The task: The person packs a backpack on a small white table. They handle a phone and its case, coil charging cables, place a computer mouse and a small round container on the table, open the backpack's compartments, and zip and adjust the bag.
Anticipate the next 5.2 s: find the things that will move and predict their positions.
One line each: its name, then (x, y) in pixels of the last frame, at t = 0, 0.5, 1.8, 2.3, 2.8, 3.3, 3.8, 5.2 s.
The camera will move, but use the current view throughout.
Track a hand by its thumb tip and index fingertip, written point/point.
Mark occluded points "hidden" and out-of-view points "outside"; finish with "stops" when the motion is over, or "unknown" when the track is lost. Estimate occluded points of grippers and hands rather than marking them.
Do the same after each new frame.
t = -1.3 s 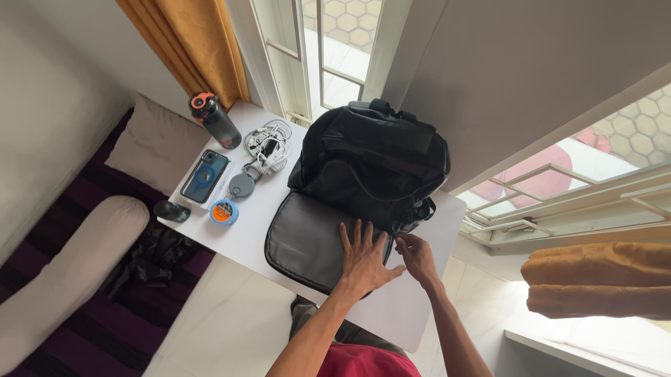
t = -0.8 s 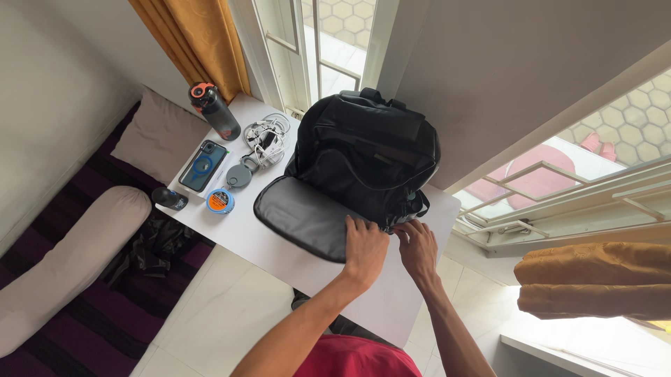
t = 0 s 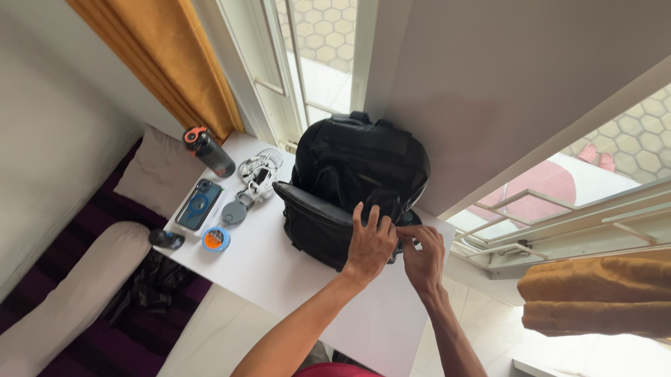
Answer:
black backpack: (356, 191) (352, 197) (321, 193) (318, 192) (319, 192) (333, 193) (339, 196) (315, 194)
left hand: (386, 237)/(387, 236) (392, 234)/(394, 231) (340, 210)/(336, 208) (337, 214)/(331, 216) (337, 210)/(328, 213) (336, 207)/(332, 212) (325, 204)/(322, 206) (289, 200)/(286, 202)
right hand: (401, 237)/(399, 231) (390, 245)/(395, 227) (346, 232)/(353, 216) (342, 223)/(344, 217) (348, 225)/(349, 221) (362, 229)/(364, 226) (365, 230)/(369, 227) (298, 209)/(300, 208)

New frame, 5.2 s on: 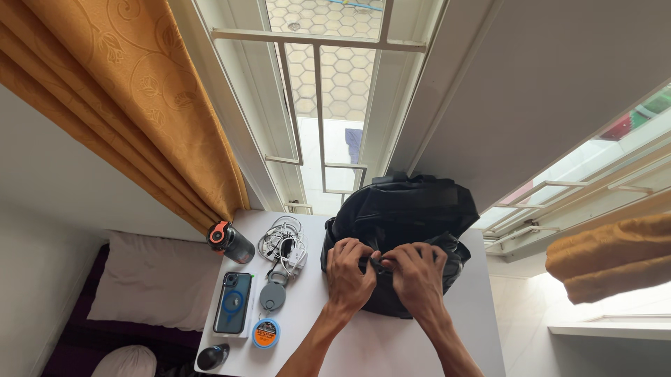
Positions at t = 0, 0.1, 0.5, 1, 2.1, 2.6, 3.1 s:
left hand: (376, 255)/(371, 257) (374, 255)/(368, 257) (359, 254)/(353, 256) (359, 250)/(354, 254) (348, 245)/(344, 250) (339, 258)/(341, 265) (336, 262)/(335, 269)
right hand: (387, 260)/(389, 258) (386, 262)/(388, 260) (388, 265)/(388, 263) (367, 267)/(375, 255) (382, 264)/(387, 261) (374, 268)/(379, 262) (351, 269)/(357, 262)

